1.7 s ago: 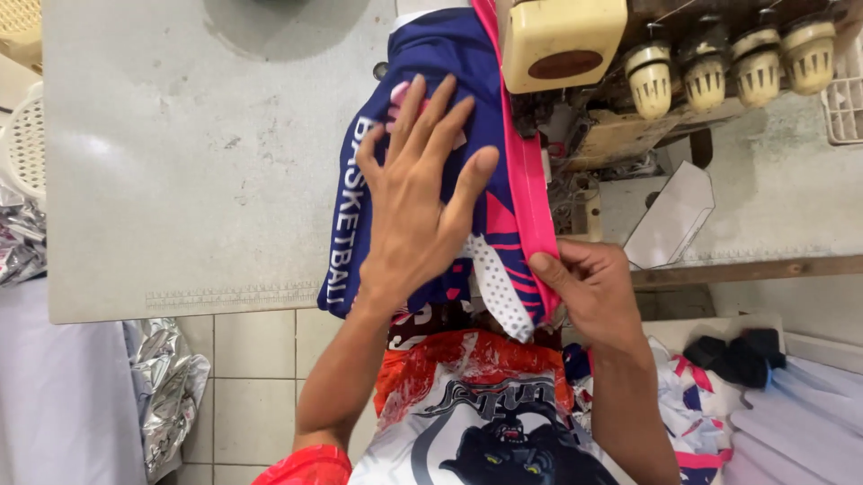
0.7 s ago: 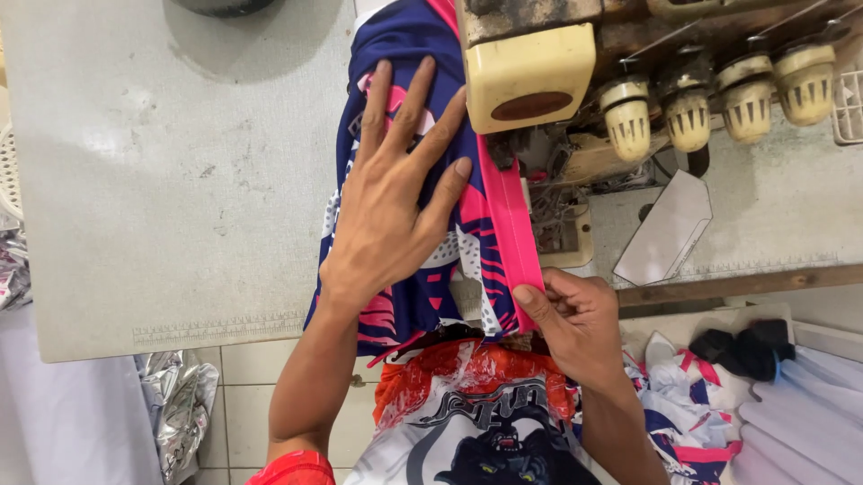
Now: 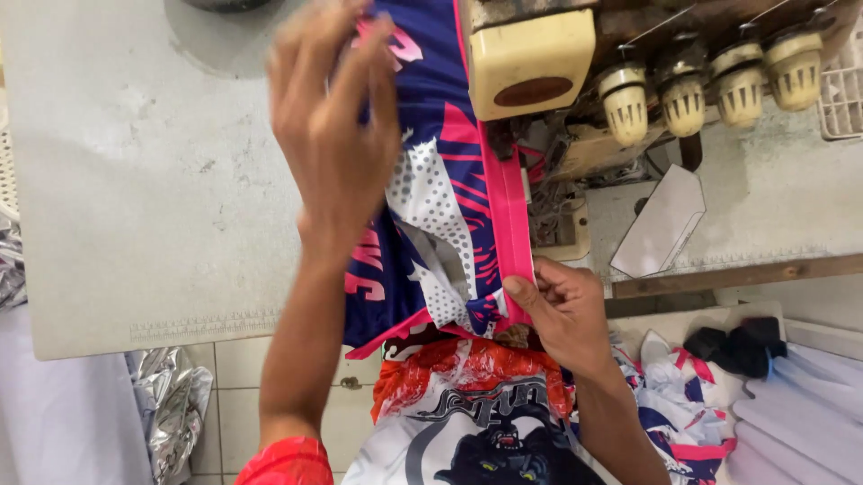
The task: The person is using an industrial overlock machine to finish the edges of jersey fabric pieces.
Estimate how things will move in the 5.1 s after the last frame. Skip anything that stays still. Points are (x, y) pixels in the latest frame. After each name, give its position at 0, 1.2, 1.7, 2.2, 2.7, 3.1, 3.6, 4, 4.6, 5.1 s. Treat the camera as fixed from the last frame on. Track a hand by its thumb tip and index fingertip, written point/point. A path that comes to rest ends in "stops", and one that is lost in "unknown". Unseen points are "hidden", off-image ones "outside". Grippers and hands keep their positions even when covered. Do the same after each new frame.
navy basketball jersey with pink trim: (425, 182) (424, 163) (421, 168) (406, 176) (404, 167) (407, 151) (409, 138) (402, 123) (372, 147) (346, 222)
left hand: (400, 58)/(396, 33) (456, 87)/(444, 6) (452, 48)/outside (475, 185)/(474, 119) (472, 157)/(473, 86) (466, 117)/(471, 47) (457, 69)/(460, 4) (447, 32)/outside outside (218, 254)/(236, 250)
right hand: (508, 279)/(540, 312) (508, 279)/(517, 307) (504, 274)/(493, 259) (509, 287)/(511, 283) (507, 289)/(511, 286) (509, 280)/(512, 275) (509, 260)/(510, 253) (509, 246)/(508, 240) (512, 226)/(514, 217) (490, 264)/(483, 245)

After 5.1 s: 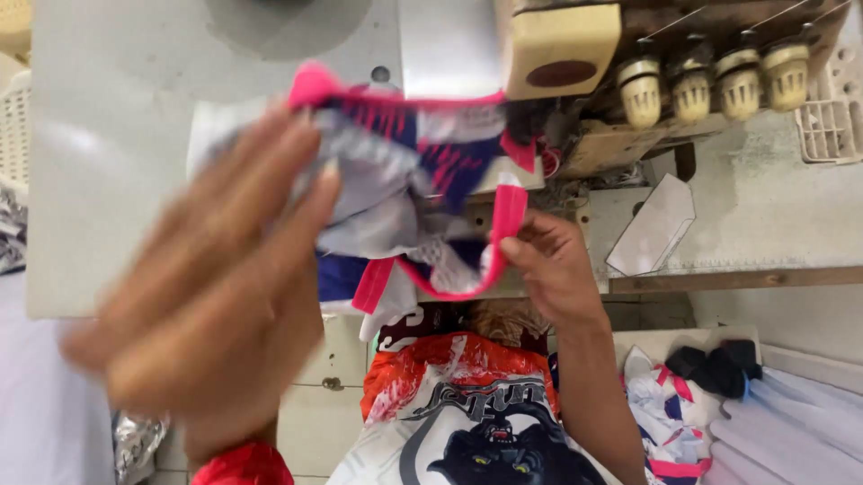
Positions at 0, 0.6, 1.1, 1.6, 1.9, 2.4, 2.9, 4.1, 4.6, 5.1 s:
navy basketball jersey with pink trim: (384, 182) (354, 215) (361, 205) (380, 191) (380, 192) (387, 196) (390, 194) (407, 176) (380, 221) (383, 220)
left hand: (281, 184)/(313, 168) (445, 302)/(440, 260) (466, 315)/(467, 332) (502, 312)/(493, 314) (510, 308)/(497, 313) (476, 334)/(464, 330) (498, 335)/(462, 366) (471, 248)/(452, 262) (480, 336)/(491, 343) (508, 263)/(505, 229)
right hand: (504, 244)/(498, 228) (518, 251)/(515, 217) (525, 264)/(498, 253) (526, 248)/(526, 242) (521, 233)/(522, 225) (535, 211)/(520, 206) (540, 235)/(517, 246) (519, 184)/(526, 160) (494, 289)/(498, 300) (502, 332)/(507, 330)

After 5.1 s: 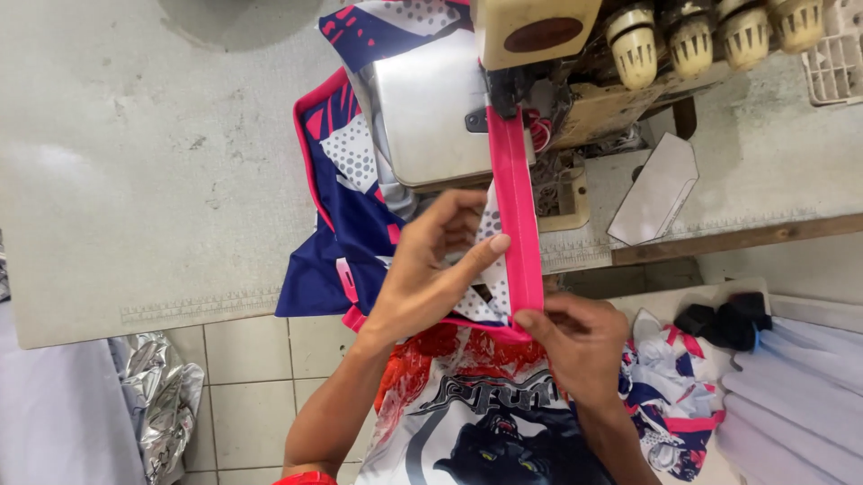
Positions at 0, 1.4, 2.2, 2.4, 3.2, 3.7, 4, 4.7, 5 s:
navy basketball jersey with pink trim: (371, 209) (392, 182) (388, 202) (384, 195) (393, 206) (399, 198) (419, 165) (427, 151) (430, 151)
left hand: (506, 243)/(500, 206) (461, 204)/(449, 196) (452, 271)/(452, 277) (436, 283)/(422, 278) (498, 310)/(471, 325) (521, 279)/(518, 249) (523, 232)/(499, 169) (498, 142)/(485, 81) (486, 120)/(475, 65)
right hand: (507, 313)/(511, 310) (509, 234)/(515, 209) (515, 182)/(509, 179) (481, 213)/(472, 170) (496, 242)/(486, 241) (513, 224)/(513, 224) (520, 239)/(521, 223) (513, 205)/(515, 187) (512, 192)/(515, 177)

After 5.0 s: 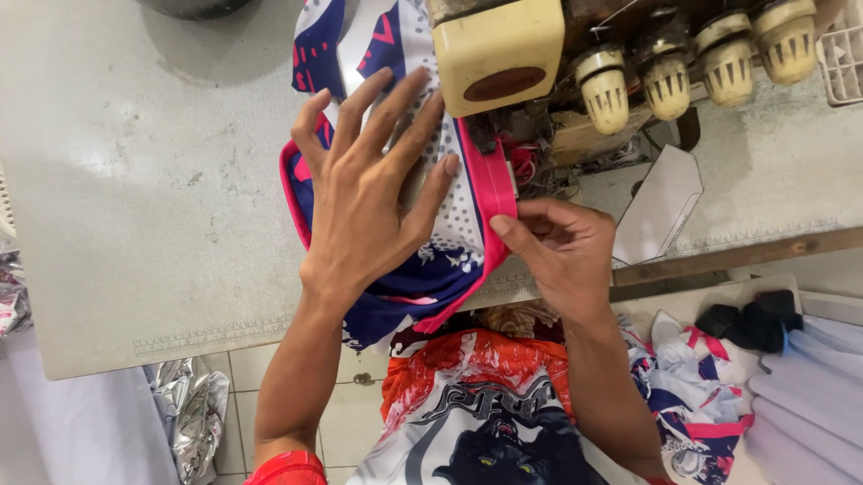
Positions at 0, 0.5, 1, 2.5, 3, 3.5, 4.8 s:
navy basketball jersey with pink trim: (405, 189) (395, 240) (408, 223) (409, 204) (372, 209) (382, 203) (362, 150)
left hand: (457, 157)/(443, 102) (436, 283)/(411, 261) (465, 249)/(449, 216) (408, 201)/(347, 143) (266, 110)/(248, 98) (462, 219)/(451, 178) (484, 210)/(479, 192)
right hand: (494, 224)/(497, 207) (470, 283)/(463, 279) (514, 307)/(516, 288) (490, 252)/(502, 266) (487, 261)/(492, 252) (502, 291)/(504, 283) (490, 222)/(491, 212)

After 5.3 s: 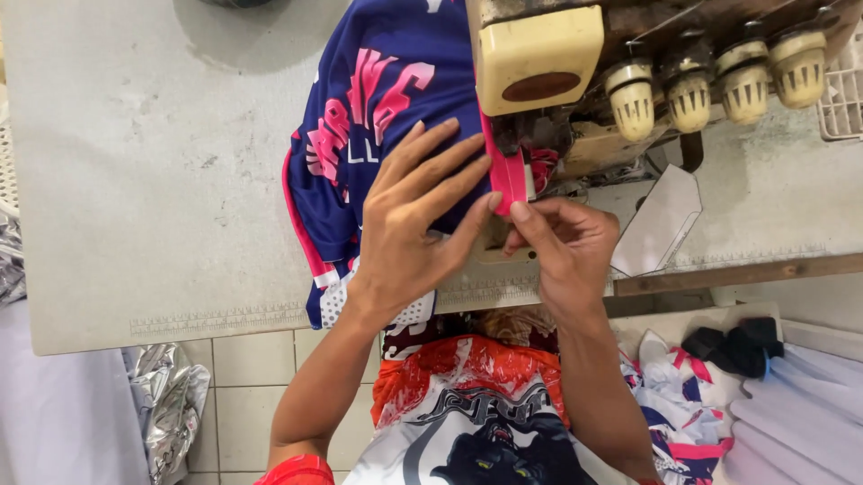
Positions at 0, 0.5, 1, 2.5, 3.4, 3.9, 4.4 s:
navy basketball jersey with pink trim: (384, 141) (382, 132) (372, 159) (387, 235) (413, 267) (250, 465) (544, 374)
left hand: (499, 194)/(493, 161) (484, 142)/(477, 105) (408, 172)/(389, 123) (476, 359)/(478, 330) (310, 327)/(309, 324) unknown
right hand: (515, 207)/(510, 214) (519, 193)/(513, 233) (503, 229)/(499, 266) (463, 251)/(457, 269) (537, 276)/(533, 273) outside/(309, 450) (776, 422)/(785, 392)

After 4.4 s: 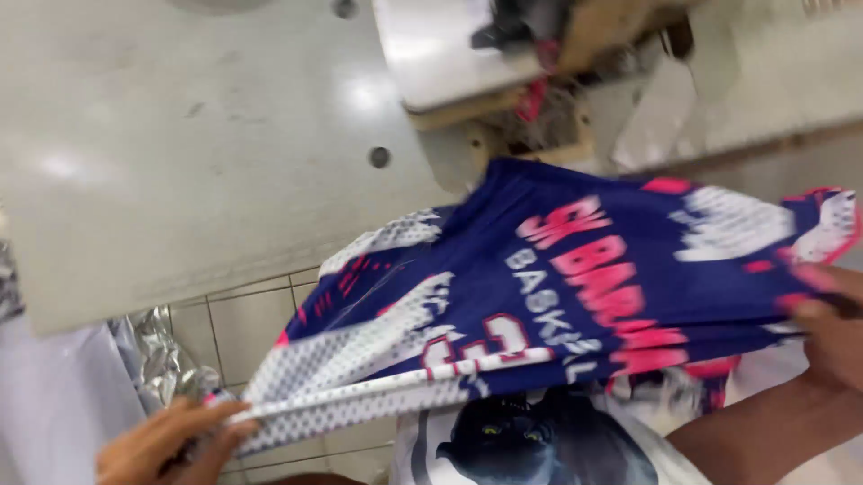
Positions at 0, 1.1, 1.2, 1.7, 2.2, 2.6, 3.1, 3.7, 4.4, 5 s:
navy basketball jersey with pink trim: (553, 290) (538, 325) (540, 326) (544, 330) (470, 300) stops
navy and white dotted jersey with pink trim: hidden (702, 359) (711, 362) (765, 368) outside (777, 336) (414, 302) (341, 175) (326, 145) (326, 122)
left hand: (253, 415)/(244, 399) (568, 299)/(578, 299) (567, 296)/(580, 297) (571, 295)/(580, 290) (718, 308)/(761, 269) (701, 388)/(677, 335) (195, 329)/(194, 322) (325, 127)/(293, 79) (440, 171)/(437, 160) (457, 176)/(448, 170)
right hand: (784, 299)/(789, 270) (662, 340)/(669, 354) (692, 350)/(697, 359) unknown

